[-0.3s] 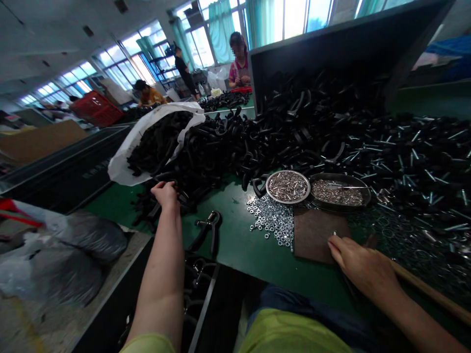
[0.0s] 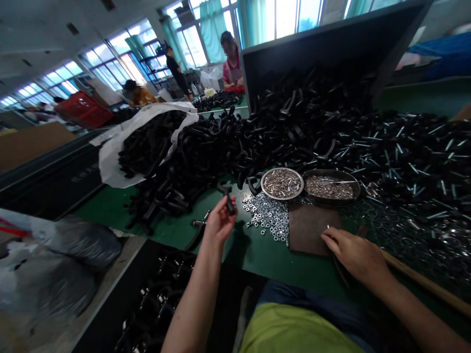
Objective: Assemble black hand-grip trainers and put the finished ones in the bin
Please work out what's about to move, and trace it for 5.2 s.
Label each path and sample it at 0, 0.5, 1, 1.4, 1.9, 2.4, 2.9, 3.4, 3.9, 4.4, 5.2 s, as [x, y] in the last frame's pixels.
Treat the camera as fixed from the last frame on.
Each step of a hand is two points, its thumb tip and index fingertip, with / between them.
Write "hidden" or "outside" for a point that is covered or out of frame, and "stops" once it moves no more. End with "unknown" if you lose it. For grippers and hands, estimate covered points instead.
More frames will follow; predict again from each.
wooden-handled hammer: [408, 273] [408, 273] [408, 273] [408, 273] [408, 273] [408, 273] [408, 273] [408, 273] [408, 273] [442, 293] [381, 262]
black hand-grip trainer with spring: [336, 255] [339, 264] [335, 271] [325, 257] [316, 259] [314, 245] [314, 245] [314, 245] [315, 249] stops
black hooked grip handle: [227, 201] [309, 234] [307, 240] [304, 244] [305, 253] hidden hidden hidden hidden hidden hidden
left hand: [226, 199]/[228, 197] [338, 257]/[320, 237] [337, 259]/[324, 244] [324, 265]/[311, 221] [328, 280]/[311, 233] [293, 201]/[289, 197] [276, 184]/[275, 184] [296, 210]/[294, 210] [307, 229]/[306, 231] [299, 244]/[311, 231] [296, 245]/[299, 225]
right hand: [326, 237]/[325, 237] [350, 239]/[337, 240] [346, 255]/[327, 249] [326, 243]/[313, 252] [313, 253]/[314, 257] [307, 199]/[307, 202] [292, 185]/[289, 185] [312, 211]/[309, 212] [310, 217]/[309, 219] [397, 270]/[405, 269] [355, 256]/[341, 235]

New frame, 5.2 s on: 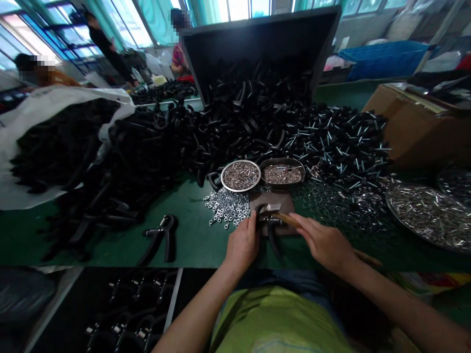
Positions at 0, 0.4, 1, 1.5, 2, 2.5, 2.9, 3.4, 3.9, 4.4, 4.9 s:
wooden-handled hammer: [316, 230] [362, 250] [343, 239] [343, 239] [343, 239] [343, 239] [343, 239] [343, 239] [365, 240] [327, 228] [330, 230]
black hand-grip trainer with spring: [271, 231] [261, 221] [277, 226] [268, 225] [268, 225] [268, 225] [268, 226] [271, 224] stops
left hand: [255, 232]/[256, 213] [263, 225]/[263, 214] [278, 222]/[278, 212] [277, 179]/[276, 176] [277, 171]/[279, 172] [260, 212]/[257, 212] [258, 220]/[256, 221] [275, 219]/[274, 218] [276, 219]/[275, 219] [275, 219]/[273, 217] [274, 223]/[269, 216]
right hand: [299, 230]/[289, 215] [335, 244]/[327, 229] [296, 177]/[297, 178] [290, 178]/[291, 177] [292, 170]/[291, 170] [276, 204]/[275, 203] [275, 204]/[275, 205] [298, 211]/[295, 205] [338, 233]/[331, 225] [308, 214]/[297, 202] [308, 217]/[299, 205]

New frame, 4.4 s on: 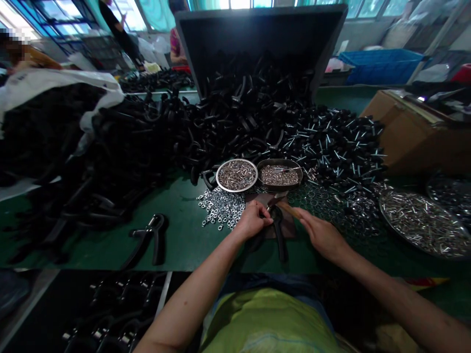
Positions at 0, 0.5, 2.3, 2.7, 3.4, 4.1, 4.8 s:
wooden-handled hammer: [324, 233] [327, 236] [339, 239] [357, 253] stops
black hand-grip trainer with spring: [269, 226] [269, 226] [146, 236] stops
black hand-grip trainer with spring: hidden hidden [206, 177] [195, 185] [200, 228] [237, 238] [257, 246]
metal spring: hidden hidden hidden [341, 198] [339, 188] [272, 237] [279, 226]
left hand: [271, 221]/[269, 219] [270, 226]/[265, 219] [209, 177]/[203, 176] [198, 179]/[199, 181] [198, 231]/[200, 229] [258, 235]/[252, 230] [273, 237]/[268, 240]
right hand: [306, 218]/[295, 205] [305, 221]/[296, 208] [337, 246]/[328, 234] [345, 199]/[342, 201] [339, 181]/[342, 194] [271, 241]/[270, 234] [277, 228]/[276, 221]

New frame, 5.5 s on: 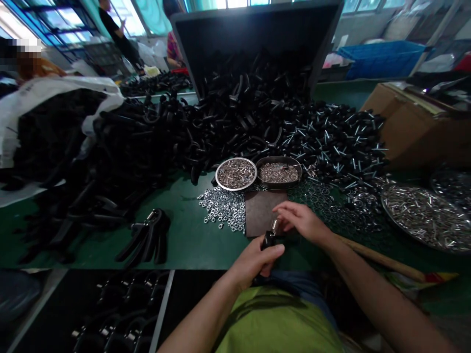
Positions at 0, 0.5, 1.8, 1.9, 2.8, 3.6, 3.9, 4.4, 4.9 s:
black hand-grip trainer with spring: [267, 250] [258, 246] [255, 241] [255, 241] [254, 237] [260, 225] [263, 224] stops
metal spring: [274, 227] [264, 218] [256, 215] [249, 214] [248, 215] [263, 206] [267, 213] stops
adjusting screw with black knob: hidden hidden hidden [329, 181] [262, 230] [267, 225] hidden hidden hidden
left hand: [284, 246]/[279, 249] [259, 221]/[271, 231] [250, 215]/[263, 229] [252, 217]/[257, 227] [253, 223]/[255, 227] [277, 230]/[253, 212] [273, 235]/[259, 213] [274, 240]/[262, 219] [271, 240]/[263, 218]
right hand: [279, 211]/[274, 212] [286, 202]/[284, 204] [344, 188]/[334, 185] [335, 188]/[326, 183] [268, 229]/[263, 218] [268, 218]/[266, 223] [264, 193]/[266, 200] [238, 175]/[238, 176] [265, 189]/[260, 185]

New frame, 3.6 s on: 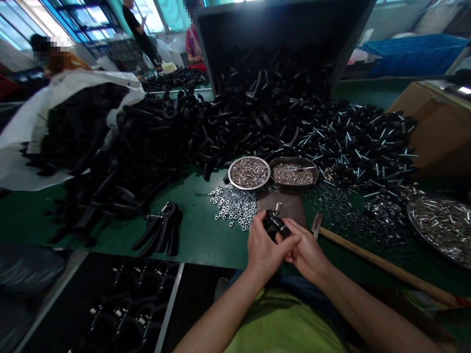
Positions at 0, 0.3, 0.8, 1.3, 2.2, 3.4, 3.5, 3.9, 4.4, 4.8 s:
black hand-grip trainer with spring: [274, 227] [275, 227] [277, 230] [278, 229] [279, 229] [266, 227] stops
metal spring: [277, 208] [280, 215] [283, 217] [284, 216] [285, 217] [271, 207] [272, 206] [276, 207] stops
left hand: [292, 235]/[267, 213] [286, 238]/[272, 215] [286, 244]/[275, 221] [284, 244]/[276, 221] [285, 244]/[280, 216] [264, 206]/[268, 212] [264, 208]/[269, 213] [269, 210]/[273, 210] [270, 211]/[274, 212] [269, 209]/[274, 214]
right hand: [283, 221]/[280, 226] [278, 195]/[280, 202] [251, 174]/[251, 176] [281, 191]/[275, 187] [287, 194]/[284, 196] [278, 217]/[278, 220] [278, 216]/[279, 219] [279, 220]/[281, 221] stops

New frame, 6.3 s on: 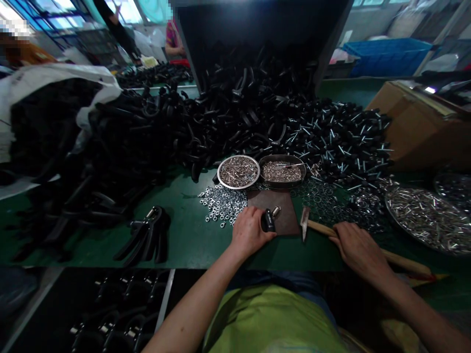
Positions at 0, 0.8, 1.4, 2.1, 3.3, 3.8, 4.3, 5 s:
wooden-handled hammer: [362, 247] [325, 231] [366, 239] stops
black hand-grip trainer with spring: [268, 221] [269, 221] [271, 216] [287, 235] [282, 246] [283, 258] [275, 244] [275, 232]
metal spring: [276, 211] [276, 212] [275, 204] [285, 209] [277, 211] [279, 223] [276, 229] [272, 215]
black hooked grip handle: hidden hidden hidden [118, 172] [248, 229] [261, 238] [262, 238] [262, 222]
left hand: [275, 235]/[267, 215] [274, 235]/[266, 214] [287, 227]/[267, 212] [140, 169]/[127, 167] [264, 236]/[256, 220] [287, 248]/[274, 231] [282, 255]/[264, 213] [280, 237]/[267, 207]
right hand: [334, 238]/[336, 236] [305, 222]/[294, 207] [299, 226]/[296, 206] [281, 220]/[281, 220] [283, 218]/[276, 221] [285, 235]/[276, 237] [270, 232]/[267, 240] [269, 219]/[274, 222]

